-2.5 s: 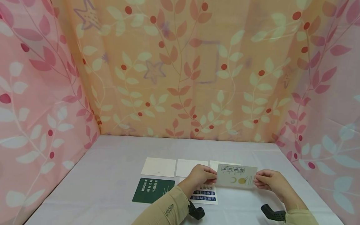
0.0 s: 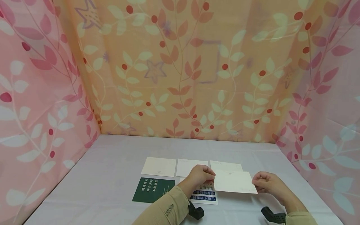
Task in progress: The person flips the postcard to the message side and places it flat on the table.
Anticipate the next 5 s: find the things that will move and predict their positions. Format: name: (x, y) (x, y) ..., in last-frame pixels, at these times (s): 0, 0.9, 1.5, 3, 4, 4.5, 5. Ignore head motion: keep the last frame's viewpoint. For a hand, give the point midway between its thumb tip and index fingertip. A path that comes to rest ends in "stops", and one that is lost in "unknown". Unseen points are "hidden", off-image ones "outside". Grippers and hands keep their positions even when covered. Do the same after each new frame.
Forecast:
pale postcard with moon illustration: (235, 182) (234, 184) (237, 189) (239, 195) (234, 196) stops
left hand: (215, 178) (214, 180) (215, 182) (218, 186) (219, 185) (215, 181) (206, 176)
right hand: (252, 183) (251, 186) (254, 190) (258, 196) (257, 192) (249, 185) (235, 179)

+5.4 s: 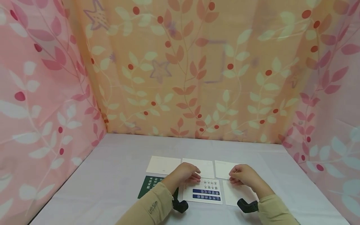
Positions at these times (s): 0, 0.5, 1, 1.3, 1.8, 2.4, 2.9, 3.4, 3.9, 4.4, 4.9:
white postcard with blue stripes: (203, 190) (203, 190) (203, 190) (203, 190) (202, 190) (202, 188) (202, 188) (202, 188) (203, 189) (202, 186) (200, 181)
left hand: (199, 172) (188, 172) (184, 172) (182, 173) (181, 174) (180, 172) (182, 172) (185, 177) (186, 177) (185, 175) (183, 171)
right hand: (230, 177) (224, 178) (221, 180) (221, 183) (221, 184) (220, 183) (221, 184) (220, 184) (220, 184) (220, 183) (218, 181)

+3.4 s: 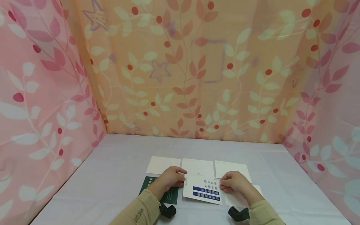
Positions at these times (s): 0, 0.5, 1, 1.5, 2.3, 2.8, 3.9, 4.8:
white postcard with blue stripes: (202, 189) (202, 189) (201, 187) (200, 182) (199, 178) (199, 177) (200, 174) (201, 172)
left hand: (185, 177) (186, 177) (185, 176) (183, 172) (183, 167) (184, 168) (183, 173) (183, 171)
right hand: (220, 184) (221, 184) (220, 184) (218, 181) (215, 180) (216, 179) (218, 176) (219, 175)

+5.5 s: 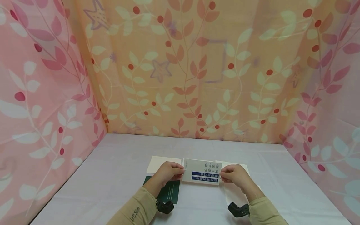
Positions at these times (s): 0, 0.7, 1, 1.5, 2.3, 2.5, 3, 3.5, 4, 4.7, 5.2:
white postcard with blue stripes: (202, 173) (203, 171) (202, 172) (200, 176) (201, 176) (201, 177) (200, 177) (200, 177) (200, 181) (201, 185) (201, 188)
left hand: (184, 171) (184, 171) (183, 170) (183, 172) (184, 173) (183, 172) (182, 171) (182, 171) (182, 174) (182, 177) (182, 179)
right hand: (220, 175) (220, 175) (219, 176) (219, 177) (218, 177) (217, 177) (219, 177) (219, 178) (218, 180) (219, 184) (219, 187)

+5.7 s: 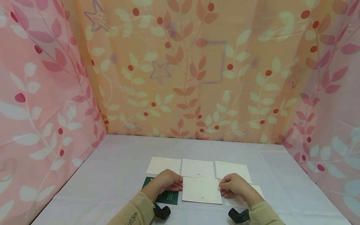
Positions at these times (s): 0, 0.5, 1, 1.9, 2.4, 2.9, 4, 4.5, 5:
white postcard with blue stripes: (201, 190) (202, 191) (203, 191) (195, 195) stops
left hand: (182, 182) (183, 182) (183, 182) (181, 180) (175, 177) (166, 174) (142, 176) stops
right hand: (219, 189) (219, 188) (219, 188) (219, 185) (209, 181) (197, 180) (180, 183) (178, 186) (178, 186)

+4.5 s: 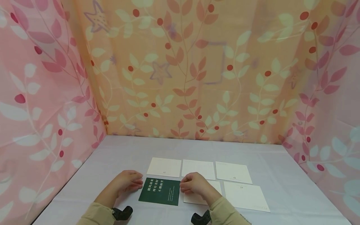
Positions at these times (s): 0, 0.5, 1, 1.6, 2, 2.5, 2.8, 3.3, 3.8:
dark green postcard: (160, 191) (160, 191) (160, 191) (159, 190) (159, 190) (160, 189) (160, 189) (159, 188) (159, 184)

